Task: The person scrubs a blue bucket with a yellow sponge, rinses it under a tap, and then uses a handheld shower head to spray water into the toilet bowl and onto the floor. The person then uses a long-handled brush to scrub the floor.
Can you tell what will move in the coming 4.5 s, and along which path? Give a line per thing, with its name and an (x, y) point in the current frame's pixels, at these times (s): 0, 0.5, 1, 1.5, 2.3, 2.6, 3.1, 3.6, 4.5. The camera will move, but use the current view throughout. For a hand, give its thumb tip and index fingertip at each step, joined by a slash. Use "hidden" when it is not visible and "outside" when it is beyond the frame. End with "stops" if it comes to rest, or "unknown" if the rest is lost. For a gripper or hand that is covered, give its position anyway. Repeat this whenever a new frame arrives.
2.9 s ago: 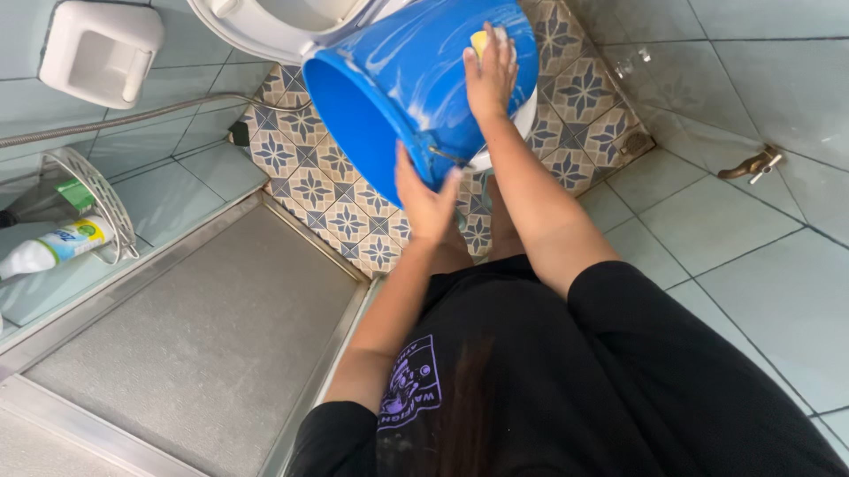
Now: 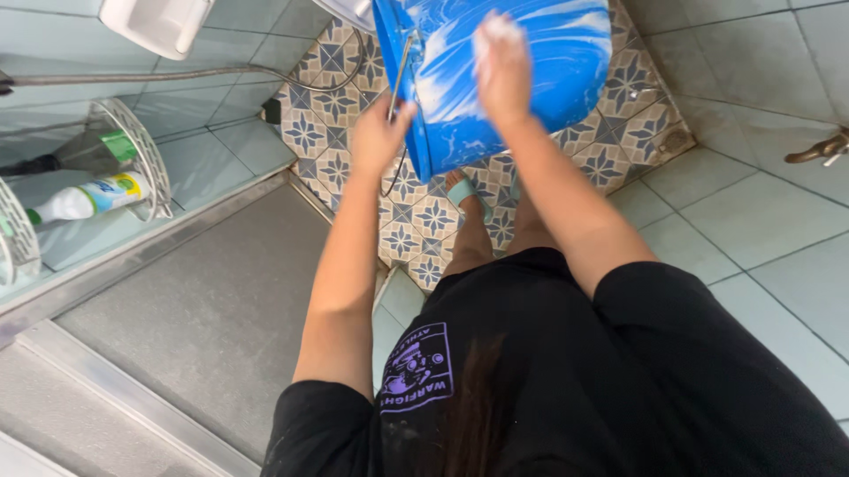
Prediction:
blue plastic bucket: (488, 73) (465, 77) (483, 70) (479, 66) (466, 92) (463, 93) (448, 96) (394, 137) (400, 136)
yellow sponge: (494, 37) (449, 90) (456, 76) (473, 77) (413, 111) (559, 25) (527, 71) (473, 73) (515, 114)
left hand: (417, 112)/(404, 115) (433, 164)/(427, 155) (442, 125)/(436, 117) (456, 171)/(445, 156) (381, 119)/(390, 119) (377, 125)/(385, 125) (370, 127)/(370, 126) (297, 161)/(303, 163) (283, 163)/(295, 166)
right hand: (477, 59)/(475, 34) (449, 112)/(436, 95) (455, 101)/(449, 78) (478, 94)/(489, 60) (414, 130)/(406, 99) (539, 28)/outside (505, 88)/(509, 56) (486, 79)/(475, 60) (516, 104)/(505, 94)

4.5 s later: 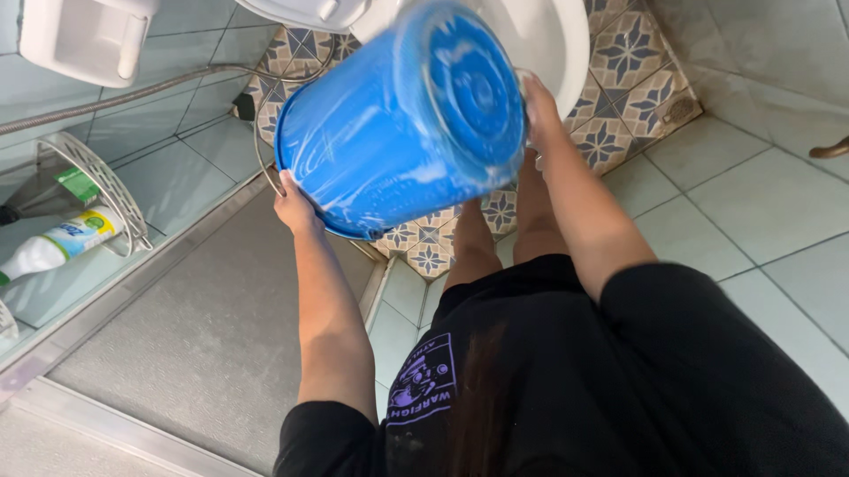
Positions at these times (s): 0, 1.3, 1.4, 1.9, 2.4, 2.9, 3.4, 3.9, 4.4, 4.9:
blue plastic bucket: (401, 126) (399, 125) (404, 124) (413, 113) (412, 111) (438, 91) (556, 94) outside outside (776, 142)
yellow sponge: (525, 87) (444, 13) outside (545, 109) (523, 33) (610, 104) outside outside (848, 196) (785, 214)
brass tap with metal handle: (836, 150) (836, 150) (836, 150) (836, 150) (836, 150) (836, 150) (836, 150) outside hidden hidden
left hand: (283, 173)/(296, 173) (292, 163)/(302, 173) (291, 163)/(301, 167) (294, 153)/(303, 158) (294, 153)/(304, 159) (334, 128)/(339, 127) (464, 141)/(451, 130) (754, 215)/(797, 202) (714, 229)/(740, 227) (668, 210)/(685, 208)
right hand: (526, 76)/(512, 65) (457, 29)/(435, 6) outside (542, 116)/(542, 95) (518, 30)/outside (592, 106)/(601, 82) outside outside outside (803, 186)/(808, 172)

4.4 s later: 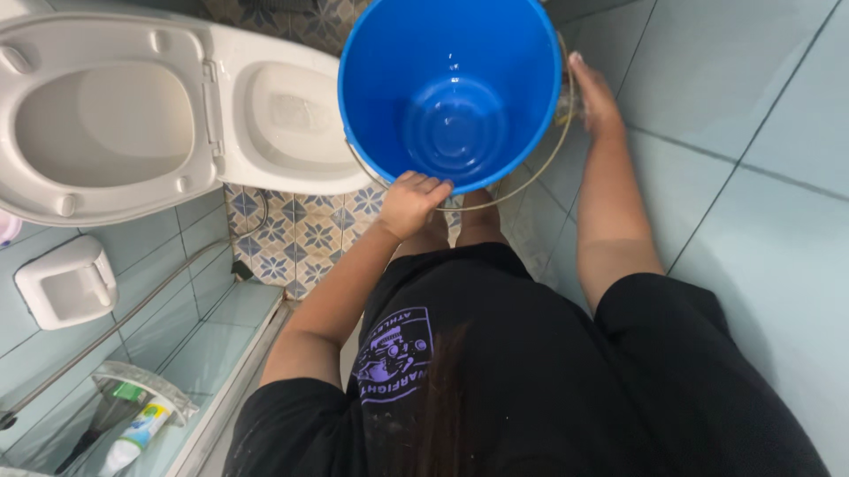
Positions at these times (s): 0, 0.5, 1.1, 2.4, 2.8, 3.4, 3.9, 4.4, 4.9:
blue plastic bucket: (450, 95) (468, 114) (496, 81) (503, 73) (485, 59) stops
yellow sponge: (570, 106) (558, 142) (564, 126) hidden (542, 137) (536, 50) (507, 24) (496, 58) (504, 55)
left hand: (438, 197)/(450, 185) (438, 199)/(446, 190) (435, 165)/(422, 149) (459, 146)/(447, 119) (533, 41)/outside outside (514, 27)/(499, 18) (511, 45)/(500, 26) outside
right hand: (576, 53)/(572, 53) (546, 118)/(546, 107) (569, 94)/(576, 78) (549, 117)/(559, 100) (545, 110)/(564, 112) (542, 14)/(539, 12) outside/(526, 6) outside outside

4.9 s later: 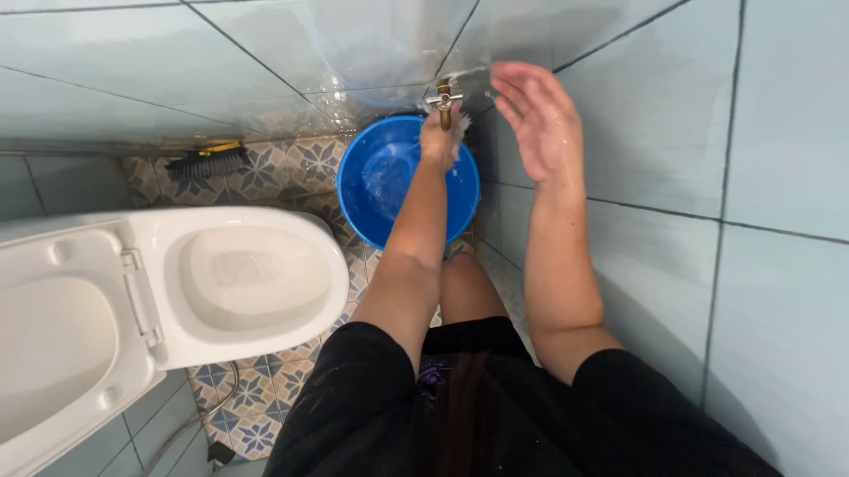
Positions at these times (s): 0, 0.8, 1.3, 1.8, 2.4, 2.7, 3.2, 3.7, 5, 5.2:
yellow sponge: (427, 179) (438, 169) (442, 139) (466, 150) (441, 169) (442, 158) (445, 139) (448, 120) (439, 133) (437, 135)
left hand: (457, 106)/(457, 112) (436, 139)/(435, 135) (429, 107)/(434, 102) (469, 126)/(466, 114) (431, 141)/(439, 130) (441, 148)/(452, 145) (459, 131)/(468, 122) (440, 116)/(458, 116) (439, 129)/(453, 127) (417, 128)/(432, 121)
right hand: (530, 85)/(514, 74) (484, 70)/(468, 69) (473, 110)/(462, 110) (497, 86)/(479, 78) (466, 101)/(463, 112) (440, 119)/(453, 117) (476, 113)/(464, 102) (467, 107)/(459, 117) (451, 105)/(457, 119) (432, 136)/(434, 130)

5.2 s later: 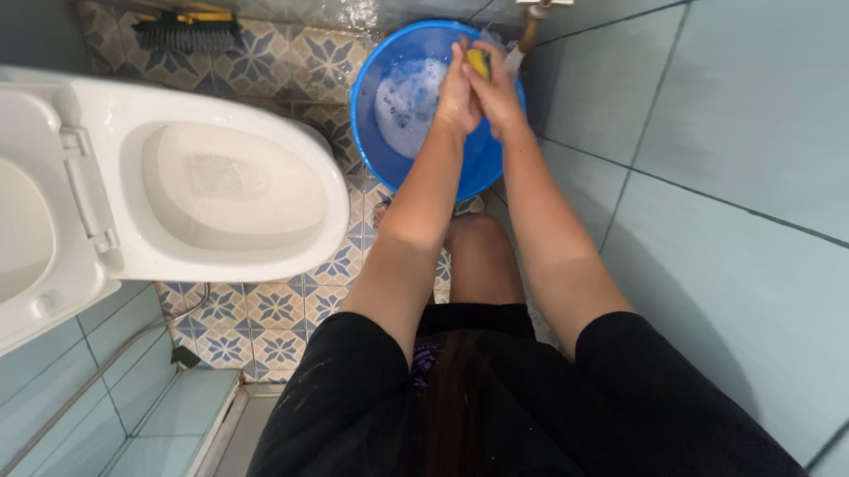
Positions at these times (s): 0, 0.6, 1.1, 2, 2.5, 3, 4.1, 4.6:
blue plastic bucket: (435, 111) (461, 119) (438, 117) (466, 128) (472, 125) (479, 124) (493, 118) (495, 119)
yellow sponge: (479, 64) (485, 85) (449, 181) (483, 65) (446, 65) (485, 88) hidden hidden
left hand: (457, 50)/(475, 43) (402, 119)/(389, 124) (408, 103)/(394, 106) (386, 115)/(383, 129) (382, 117)/(384, 131) (388, 111)/(382, 130) (390, 108)/(385, 125) (388, 106)/(383, 123)
right hand: (475, 63)/(477, 56) (490, 73)/(482, 61) (441, 173)/(436, 168) (475, 57)/(458, 50) (437, 85)/(424, 80) (490, 102)/(492, 99) (422, 123)/(425, 103) (435, 130)/(436, 108)

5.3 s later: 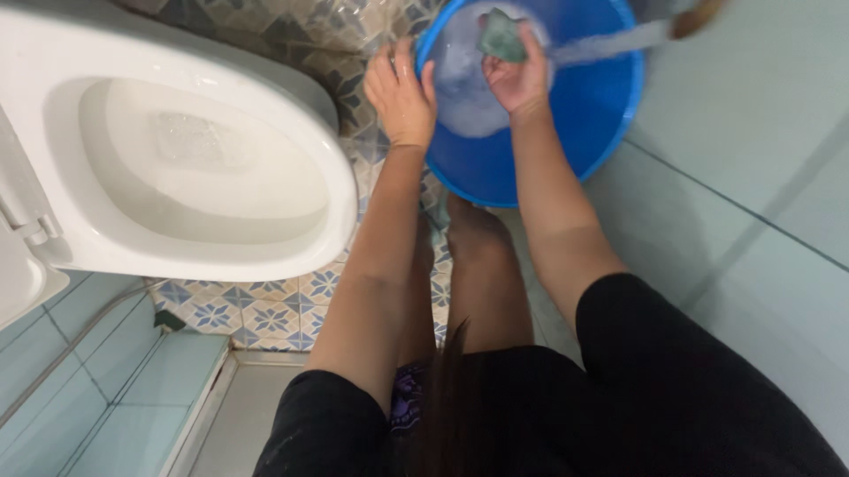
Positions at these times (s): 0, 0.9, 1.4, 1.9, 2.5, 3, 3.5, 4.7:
blue plastic bucket: (528, 90) (528, 90) (536, 98) (499, 99) (512, 114) (532, 186) (531, 196) (481, 81)
yellow sponge: (501, 37) (479, 141) (469, 188) (513, 161) (528, 122) (509, 63) (516, 58) (616, 93)
left hand: (439, 62)/(417, 44) (457, 159)/(452, 144) (428, 206)/(417, 191) (459, 232)/(447, 204) (531, 167)/(487, 143) (522, 116)/(478, 102) (524, 114)/(483, 110) (548, 152)/(518, 152)

